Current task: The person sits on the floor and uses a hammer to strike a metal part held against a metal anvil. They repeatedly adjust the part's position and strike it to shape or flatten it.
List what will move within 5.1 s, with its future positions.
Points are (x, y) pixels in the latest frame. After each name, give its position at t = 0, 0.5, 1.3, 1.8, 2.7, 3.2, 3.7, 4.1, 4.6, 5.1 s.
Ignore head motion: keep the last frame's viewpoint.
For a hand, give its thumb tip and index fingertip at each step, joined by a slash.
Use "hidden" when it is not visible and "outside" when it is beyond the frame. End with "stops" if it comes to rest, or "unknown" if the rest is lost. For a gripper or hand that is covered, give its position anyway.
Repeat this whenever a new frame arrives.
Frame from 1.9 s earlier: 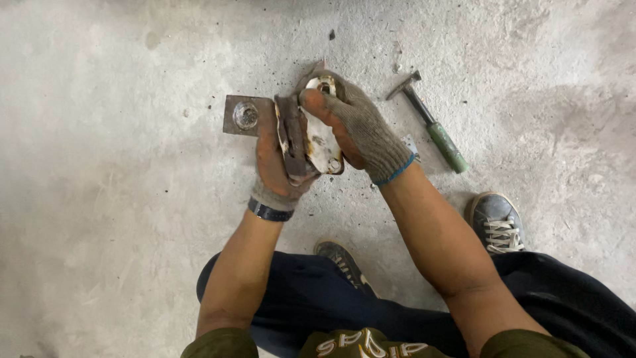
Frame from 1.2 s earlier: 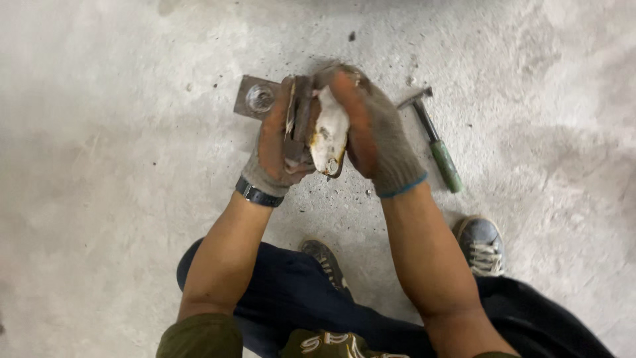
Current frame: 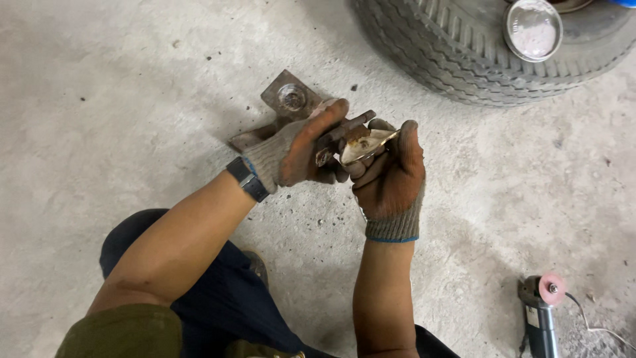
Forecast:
rusty hinge with white paint: (356, 141) (390, 140) (391, 145) (392, 147) (391, 148) (391, 151) (390, 150) (395, 167) (392, 172) (368, 163)
left hand: (334, 103)/(360, 133) (365, 154)/(366, 108) (362, 148)/(370, 119) (364, 148)/(374, 115) (370, 148)/(375, 121) (368, 149)/(375, 118) (368, 143)/(385, 116) (370, 142)/(363, 169) (371, 146)/(371, 176) (332, 145)/(349, 129)
right hand: (420, 126)/(374, 124) (446, 132)/(400, 124) (455, 145)/(419, 128) (456, 147)/(422, 134) (433, 146)/(395, 134) (445, 149)/(411, 138) (445, 154)/(417, 137) (455, 148)/(420, 140) (448, 145)/(410, 137) (431, 141)/(395, 139)

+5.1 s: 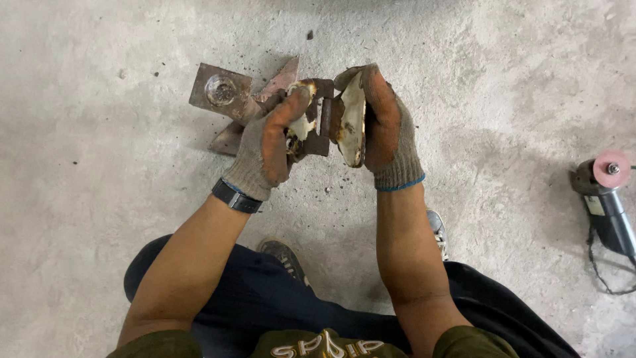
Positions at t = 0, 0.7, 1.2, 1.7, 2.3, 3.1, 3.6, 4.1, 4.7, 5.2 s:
rusty hinge with white paint: (326, 119) (310, 125) (323, 127) (308, 121) (310, 125) (292, 122) (292, 106) (297, 101) (331, 112) (316, 121)
left hand: (282, 115)/(300, 89) (307, 117)/(307, 115) (305, 111)/(305, 91) (272, 97)/(282, 83) (288, 110)/(283, 86) (261, 78)/(281, 82) (262, 81)/(276, 76) (317, 108)/(316, 89) (330, 136)/(320, 103) (280, 123)/(282, 104)
right hand: (376, 68)/(343, 82) (320, 93)/(315, 101) (354, 88)/(326, 84) (353, 89)/(329, 85) (348, 94)/(320, 95) (345, 72)/(315, 75) (314, 96)/(303, 92) (305, 116)/(299, 102) (358, 114)/(346, 77) (328, 107)/(321, 76)

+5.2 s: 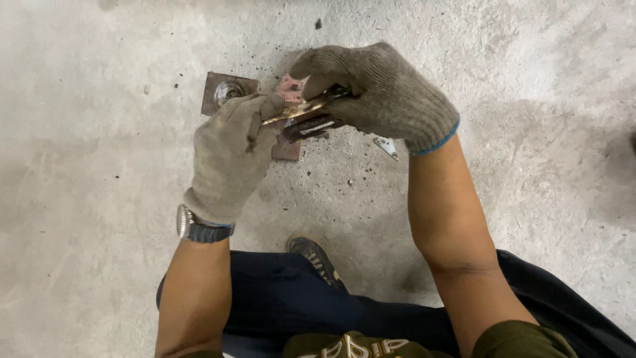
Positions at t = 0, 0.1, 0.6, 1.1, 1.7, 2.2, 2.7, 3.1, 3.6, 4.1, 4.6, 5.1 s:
rusty hinge with white paint: (308, 114) (297, 105) (277, 97) (294, 90) (272, 88) (269, 88) (270, 65) (256, 79) (257, 98) (250, 90) (246, 95) (245, 92)
small triangular metal plate: (386, 147) (386, 147) (386, 147) (386, 147) (386, 147) (386, 147) (386, 147) (386, 147) (383, 146) (380, 144) (378, 143) (370, 146)
left hand: (270, 120)/(270, 100) (264, 113)/(258, 103) (255, 111)/(245, 103) (279, 123)/(266, 107) (250, 111)/(238, 102) (252, 118)/(240, 119) (249, 97)/(233, 96) (242, 109)/(225, 106) (240, 114)/(225, 130) (246, 128)/(230, 127) (238, 123)/(221, 129) (238, 122)/(222, 126)
right hand: (319, 98)/(306, 63) (313, 89)/(302, 48) (296, 103)/(290, 86) (301, 94)/(296, 75) (291, 94)/(287, 71) (289, 85)/(287, 73) (294, 80)/(303, 48) (301, 97)/(298, 75) (384, 150)/(400, 143) (382, 155)/(397, 147) (393, 151)/(401, 145) (390, 153)/(396, 143)

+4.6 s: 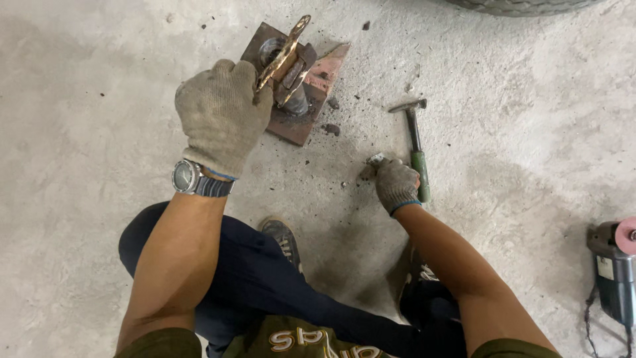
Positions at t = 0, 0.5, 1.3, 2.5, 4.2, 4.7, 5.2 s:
rusty hinge with white paint: (288, 62) (287, 58) (307, 71) (291, 70) hidden (323, 104) (308, 93)
small triangular metal plate: (377, 159) (372, 159) hidden (311, 83) hidden hidden hidden
left hand: (268, 86)/(248, 85) (267, 85)/(249, 82) (286, 90)/(270, 92) (272, 98)/(258, 98) (274, 102)/(270, 110) (304, 97)/(307, 100) (295, 86)/(288, 82)
right hand: (381, 171)/(389, 168) (379, 171)/(386, 165) (379, 157)/(390, 154) (328, 85)/(322, 98) unknown

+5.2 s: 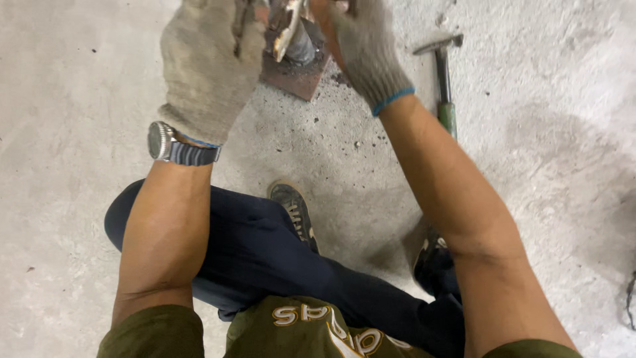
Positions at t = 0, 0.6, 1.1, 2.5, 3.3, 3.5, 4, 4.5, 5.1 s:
rusty hinge with white paint: (281, 22) outside outside outside outside outside outside outside (272, 3)
small triangular metal plate: hidden outside outside (284, 0) (303, 4) (308, 3) (305, 2) (301, 3) outside
left hand: (253, 12)/(243, 7) (270, 11)/outside (270, 19)/(259, 8) (275, 22)/(261, 5) (264, 33)/outside (272, 28)/outside (263, 23)/outside (276, 26)/outside (267, 9)/(263, 3)
right hand: (307, 2)/outside (295, 11)/outside (298, 19)/outside (307, 11)/outside (303, 24)/outside (313, 21)/outside (312, 21)/outside (304, 22)/outside (294, 24)/outside

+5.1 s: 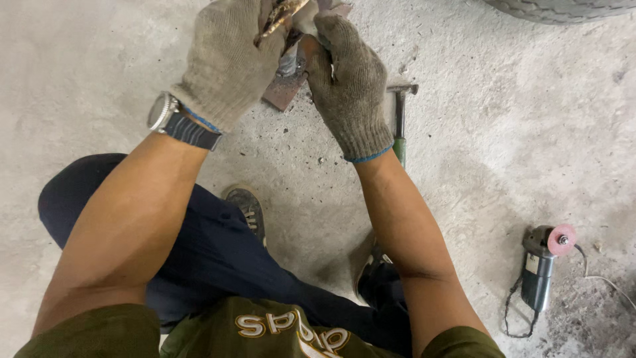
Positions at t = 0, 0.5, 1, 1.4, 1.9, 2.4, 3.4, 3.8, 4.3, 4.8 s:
rusty hinge with white paint: (284, 20) (272, 16) (284, 8) (328, 29) (364, 48) (340, 27) (333, 30) (317, 26) (320, 20) (314, 8)
small triangular metal plate: (306, 18) (298, 20) (333, 18) hidden hidden hidden hidden (333, 42) (345, 46) (318, 41)
left hand: (279, 25)/(275, 18) (272, 12)/(270, 12) (274, 5)/outside (305, 27)/(298, 4) (329, 64)/(332, 14) (318, 34)/(307, 4) (299, 40)/outside (300, 25)/outside (291, 39)/outside (287, 26)/outside
right hand: (305, 43)/(319, 21) (302, 47)/(313, 5) (345, 57)/(341, 42) (365, 56)/(338, 44) (376, 60)/(354, 62) (375, 57)/(346, 46) (348, 37)/(328, 43) (341, 40)/(321, 49) (349, 55)/(342, 56) (328, 52)/(344, 1)

